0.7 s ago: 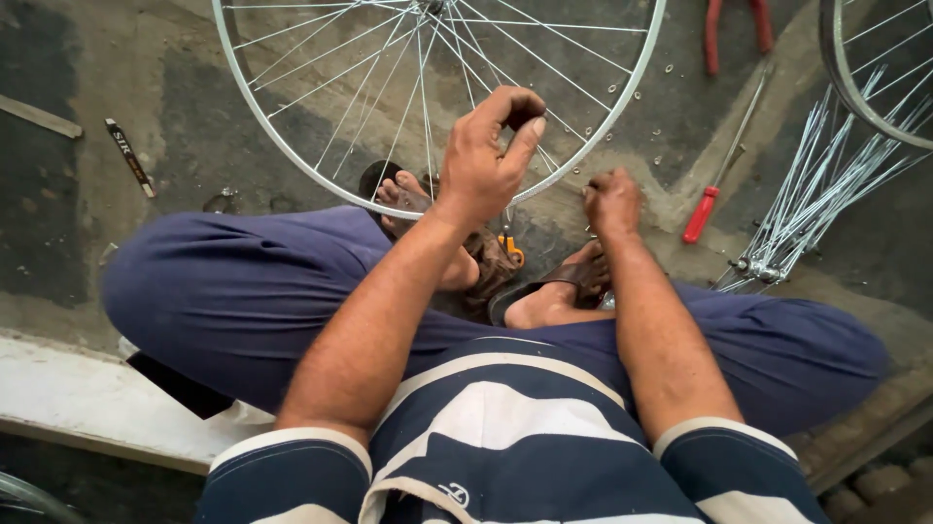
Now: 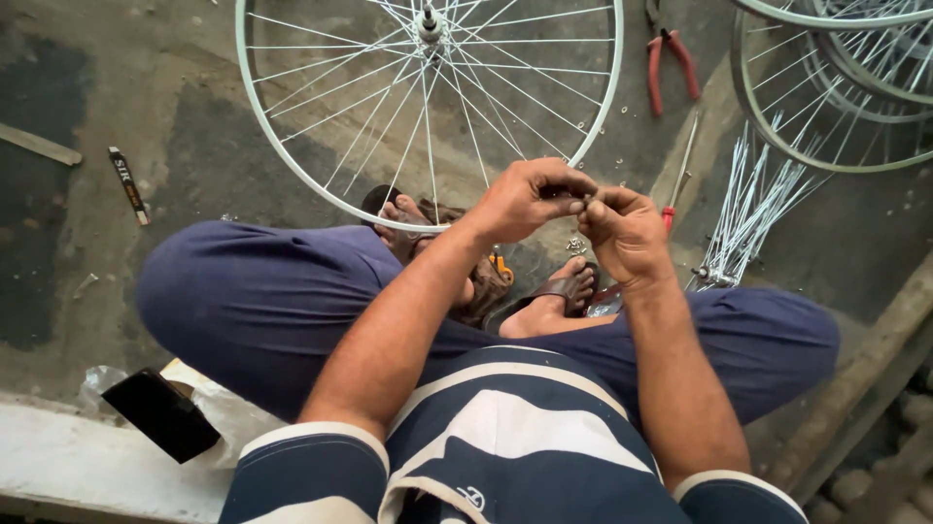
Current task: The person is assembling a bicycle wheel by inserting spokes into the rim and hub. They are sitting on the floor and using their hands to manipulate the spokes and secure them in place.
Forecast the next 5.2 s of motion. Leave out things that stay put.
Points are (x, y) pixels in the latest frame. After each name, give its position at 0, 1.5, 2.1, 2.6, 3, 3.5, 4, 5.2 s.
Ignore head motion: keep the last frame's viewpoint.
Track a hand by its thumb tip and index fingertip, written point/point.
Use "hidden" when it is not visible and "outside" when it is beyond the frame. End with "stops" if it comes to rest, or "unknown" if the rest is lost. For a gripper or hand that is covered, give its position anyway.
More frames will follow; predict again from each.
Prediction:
small metal washers: (586, 202) (568, 229) hidden hidden hidden hidden hidden hidden
left hand: (580, 207)/(590, 189) (565, 232)/(562, 217) (545, 181)/(536, 171) (531, 169)/(523, 162) stops
right hand: (597, 206)/(594, 197) (572, 234)/(570, 227) (598, 181)/(601, 180) (572, 180)/(575, 171) (541, 178)/(544, 173) (566, 163)/(563, 163) (601, 165)/(600, 161) (601, 168)/(604, 163)

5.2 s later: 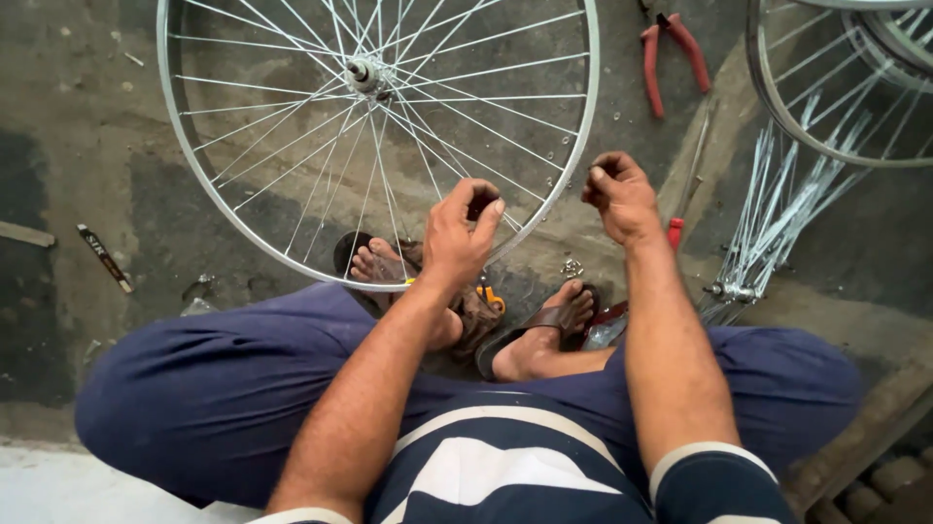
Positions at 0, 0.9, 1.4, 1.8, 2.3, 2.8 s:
left hand: (499, 201)/(492, 193) (491, 207)/(484, 199) (487, 204)/(481, 196) (506, 205)/(500, 193) (505, 206)/(499, 195) (505, 239)/(500, 230)
right hand: (595, 172)/(598, 166) (611, 160)/(616, 157) (610, 118)/(617, 119) (620, 179)/(618, 172) (593, 199)/(590, 193) (570, 201)/(578, 196)

